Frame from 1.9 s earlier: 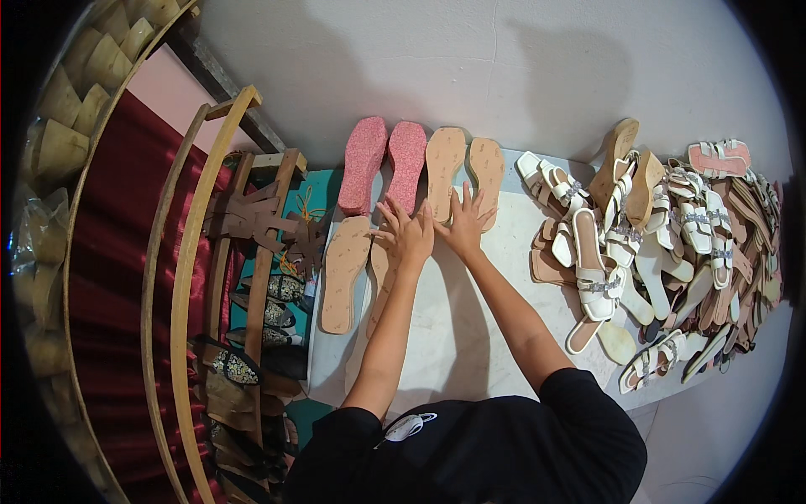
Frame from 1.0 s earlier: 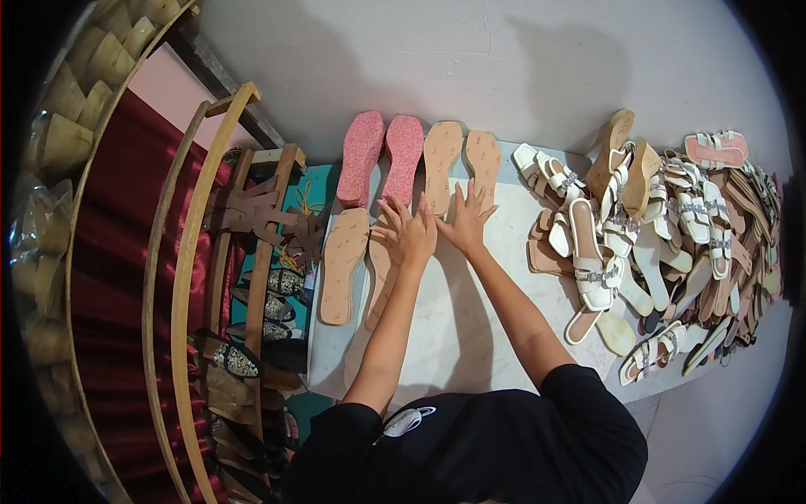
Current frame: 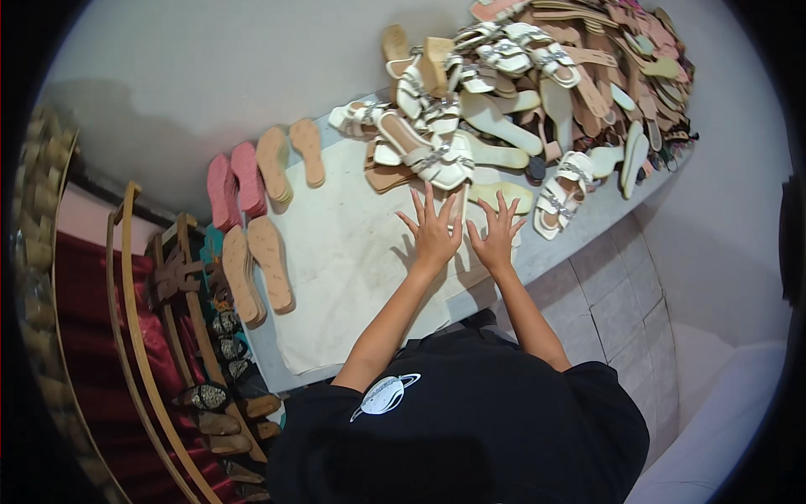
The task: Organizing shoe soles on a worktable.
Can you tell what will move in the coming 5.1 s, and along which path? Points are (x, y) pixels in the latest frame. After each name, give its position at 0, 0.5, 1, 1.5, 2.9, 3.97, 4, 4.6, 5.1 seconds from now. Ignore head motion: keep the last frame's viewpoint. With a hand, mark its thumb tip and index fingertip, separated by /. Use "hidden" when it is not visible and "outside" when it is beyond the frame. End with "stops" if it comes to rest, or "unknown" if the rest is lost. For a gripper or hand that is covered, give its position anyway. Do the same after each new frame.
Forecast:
tan shoe sole: (588, 117) (588, 117) (588, 117) (584, 118) (555, 168) (551, 203) (552, 203) (550, 210) (484, 216)

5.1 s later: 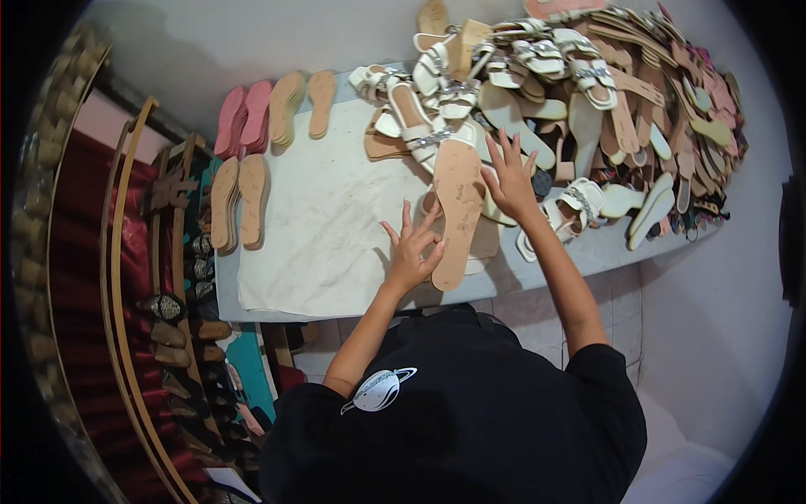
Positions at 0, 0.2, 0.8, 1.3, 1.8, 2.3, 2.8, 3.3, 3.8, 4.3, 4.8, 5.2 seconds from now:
tan shoe sole: (457, 212) (405, 199) (328, 187) (319, 125) (322, 99) stops
left hand: (444, 247)/(436, 250) (399, 233)/(396, 237) (331, 213)/(332, 219) (316, 147)/(320, 145) (314, 132)/(313, 127) (316, 150)/(311, 132) (317, 152)/(320, 134) (327, 163)/(328, 142) (408, 218)/(414, 194) unknown
right hand: (481, 172)/(490, 138) (430, 222)/(443, 179) (337, 262)/(356, 204) (317, 181)/(339, 142) (323, 143)/(345, 114) (324, 143)/(345, 115) (323, 142)/(344, 117) (339, 171)/(347, 140) (414, 221)/(434, 197) (546, 242)/(568, 224) (623, 180)/(641, 170) (621, 133)/(644, 127)

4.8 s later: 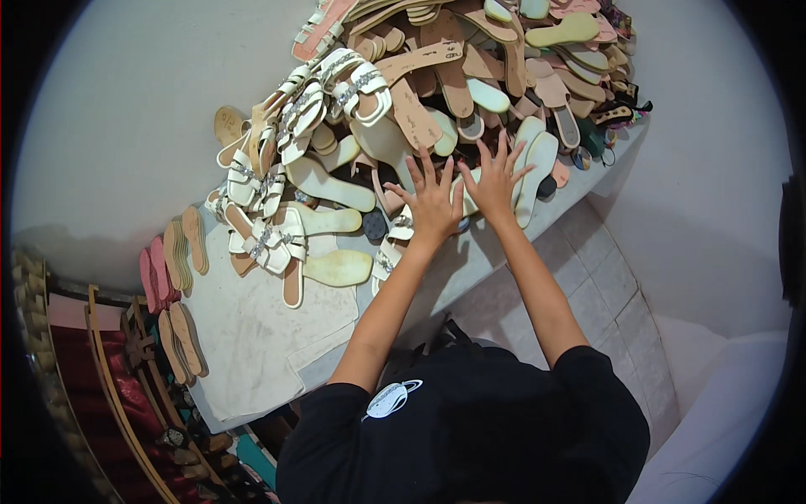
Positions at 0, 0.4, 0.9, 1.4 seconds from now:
tan shoe sole: (451, 73) (451, 73) (456, 78) (470, 135)
left hand: (460, 187)/(451, 163) (460, 135)/(447, 118) (459, 144)/(447, 126) (458, 166)/(451, 157)
right hand: (463, 167)/(481, 141) (444, 115)/(470, 88) (454, 120)/(478, 102) (465, 191)/(493, 171)

